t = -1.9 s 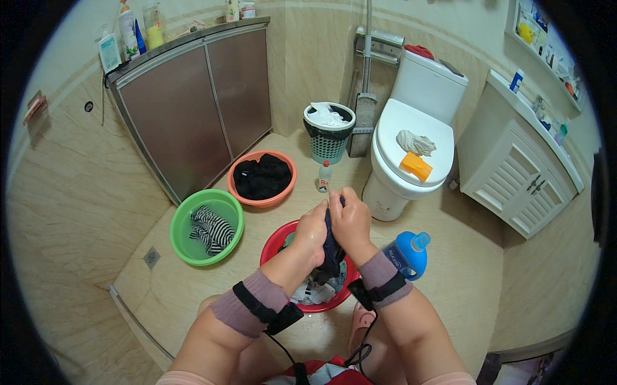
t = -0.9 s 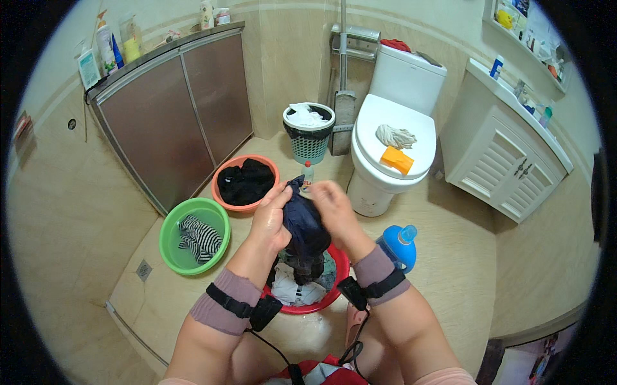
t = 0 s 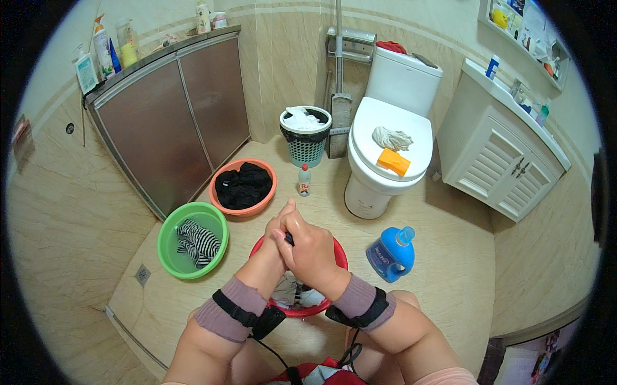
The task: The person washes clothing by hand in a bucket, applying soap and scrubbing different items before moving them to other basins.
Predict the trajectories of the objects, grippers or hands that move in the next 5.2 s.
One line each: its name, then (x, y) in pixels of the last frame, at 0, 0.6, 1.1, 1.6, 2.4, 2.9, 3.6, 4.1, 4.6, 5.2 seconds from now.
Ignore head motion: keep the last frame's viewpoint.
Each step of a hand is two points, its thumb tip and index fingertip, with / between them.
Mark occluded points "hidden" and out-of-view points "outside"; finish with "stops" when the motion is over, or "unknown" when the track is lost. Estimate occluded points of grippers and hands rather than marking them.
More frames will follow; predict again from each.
navy and gray underwear: (289, 241) (319, 236) (327, 221) (311, 237) (284, 248) (313, 236) (330, 206) (325, 232) (313, 229) (316, 238)
left hand: (295, 201)/(312, 205) (301, 188)/(315, 199) (326, 208)/(329, 207) (300, 186)/(315, 201) (301, 200)/(316, 207) (290, 180)/(312, 195) (307, 194)/(319, 192) (312, 197)/(325, 202) (296, 185)/(315, 194) (306, 193)/(310, 199)
right hand: (290, 222)/(299, 216) (326, 184)/(328, 180) (331, 187)/(331, 183) (311, 209)/(323, 191) (280, 228)/(289, 216) (310, 221)/(309, 207) (362, 176)/(361, 165) (320, 194)/(329, 188) (328, 190)/(337, 179) (307, 220)/(317, 214)

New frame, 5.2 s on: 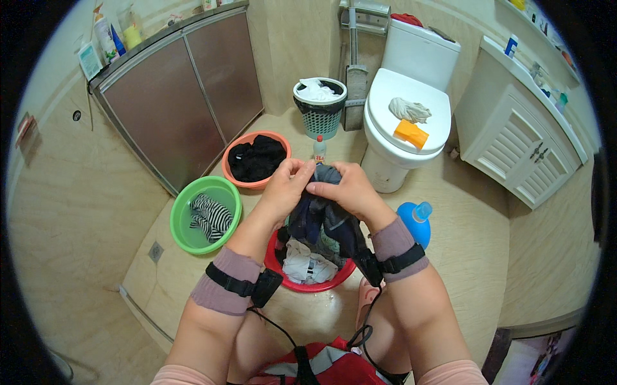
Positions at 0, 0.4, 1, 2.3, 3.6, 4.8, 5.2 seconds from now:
navy and gray underwear: (320, 210) (329, 181) (327, 208) (309, 194) (324, 188) (314, 187) (329, 198)
left hand: (308, 161)/(313, 168) (297, 160)/(316, 171) (310, 173)/(321, 186) (295, 163)/(302, 178) (293, 156)/(323, 170) (264, 147)/(285, 150) (286, 162)/(288, 167)
right hand: (310, 190)/(321, 184) (353, 143)/(349, 141) (320, 171)/(328, 161) (293, 186)/(305, 181) (346, 149)/(325, 156) (346, 166)/(333, 168) (350, 157)/(343, 157)

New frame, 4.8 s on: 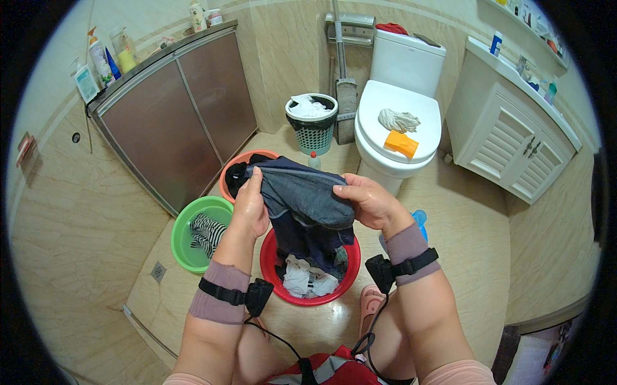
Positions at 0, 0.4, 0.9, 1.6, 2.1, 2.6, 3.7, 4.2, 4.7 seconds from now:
navy and gray underwear: (307, 204) (322, 214) (309, 184) (306, 186) (268, 186) (277, 193) (291, 204) (293, 196) (290, 191)
left hand: (257, 168)/(277, 170) (279, 181)/(282, 185) (332, 226)/(331, 214) (279, 175)/(290, 178) (256, 168)/(270, 165) (254, 168)/(274, 164) (267, 174)/(290, 164) (270, 169)/(291, 161) (269, 167)/(290, 159)
right hand: (335, 182)/(324, 185) (339, 172)/(333, 173) (329, 177)/(333, 152) (284, 229)/(296, 172) (287, 220)/(294, 203) (290, 247)/(296, 241) (385, 160)/(396, 148) (380, 150)/(390, 136) (386, 145)/(394, 135)

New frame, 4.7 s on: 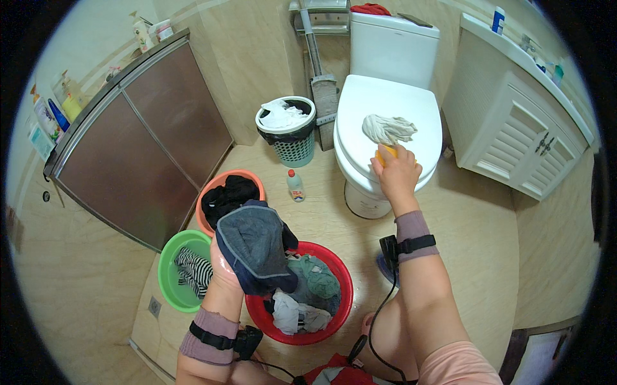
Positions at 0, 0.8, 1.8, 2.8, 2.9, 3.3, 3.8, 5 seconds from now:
navy and gray underwear: (255, 246) (262, 268) (236, 294) (256, 292) (250, 296) (248, 291) (250, 240) (262, 277)
orange soap bar: (387, 155) (243, 232) (161, 313) (235, 257) (218, 279) (232, 269) (207, 304) (279, 225)
left hand: (227, 219)/(250, 206) (233, 229)/(257, 209) (187, 248)/(207, 237) (210, 242)/(239, 226) (208, 242)/(236, 226) (215, 242)/(247, 233) (207, 240)/(238, 227) (227, 237)/(264, 225)
right hand: (374, 162)/(383, 147) (253, 237)/(257, 197) (190, 304)/(169, 269) (235, 262)/(236, 220) (229, 272)/(229, 230) (241, 265)/(242, 224) (223, 302)/(207, 268) (278, 224)/(288, 187)

